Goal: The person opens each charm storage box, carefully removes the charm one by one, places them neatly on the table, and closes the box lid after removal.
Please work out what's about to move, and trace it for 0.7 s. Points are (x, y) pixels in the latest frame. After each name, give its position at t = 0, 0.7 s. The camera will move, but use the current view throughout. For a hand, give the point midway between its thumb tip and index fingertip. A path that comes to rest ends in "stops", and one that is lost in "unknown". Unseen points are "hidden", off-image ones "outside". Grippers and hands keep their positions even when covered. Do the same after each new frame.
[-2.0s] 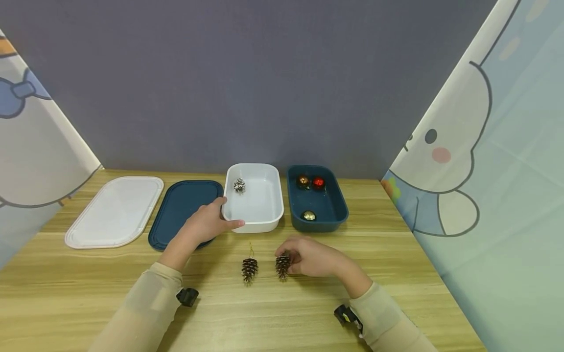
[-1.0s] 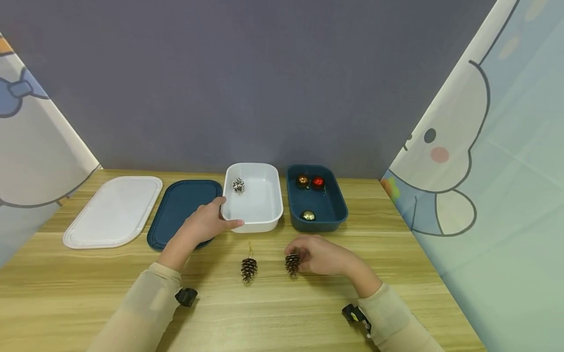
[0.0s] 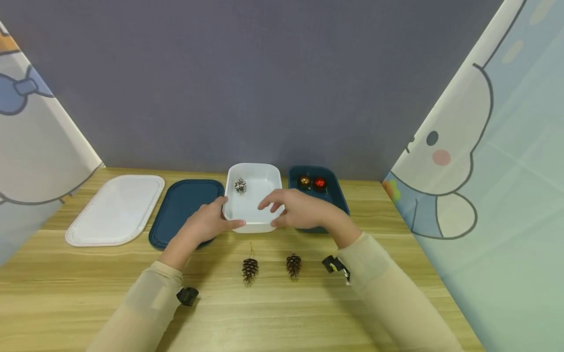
right hand: (262, 221) (227, 181)

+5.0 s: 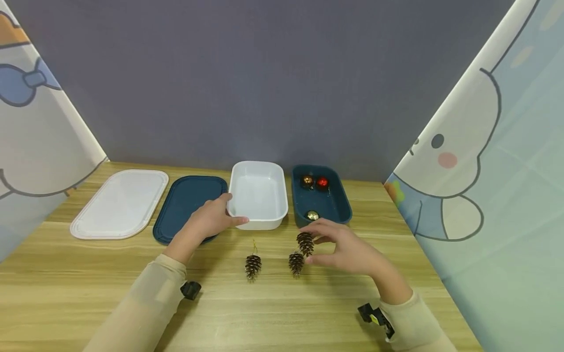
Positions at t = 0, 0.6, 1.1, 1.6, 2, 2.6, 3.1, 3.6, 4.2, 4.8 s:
brown pine cone ornament: (305, 243) (322, 242) (330, 250) (336, 261) stops
right hand: (302, 250) (320, 249) (330, 257) (335, 271) (334, 272) (333, 269) (335, 266) (334, 265) (335, 251) (354, 198)

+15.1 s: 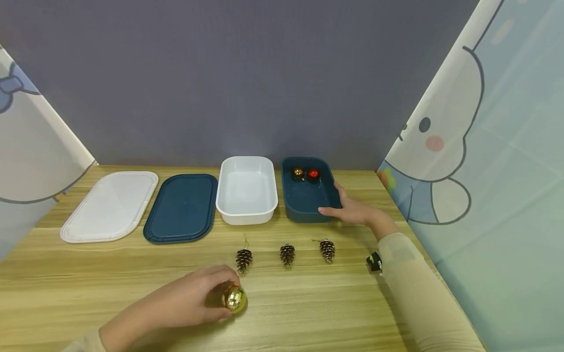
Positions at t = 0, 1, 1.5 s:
shiny gold ball ornament: (234, 299) (233, 298) (247, 295)
left hand: (233, 311) (236, 306) (238, 299)

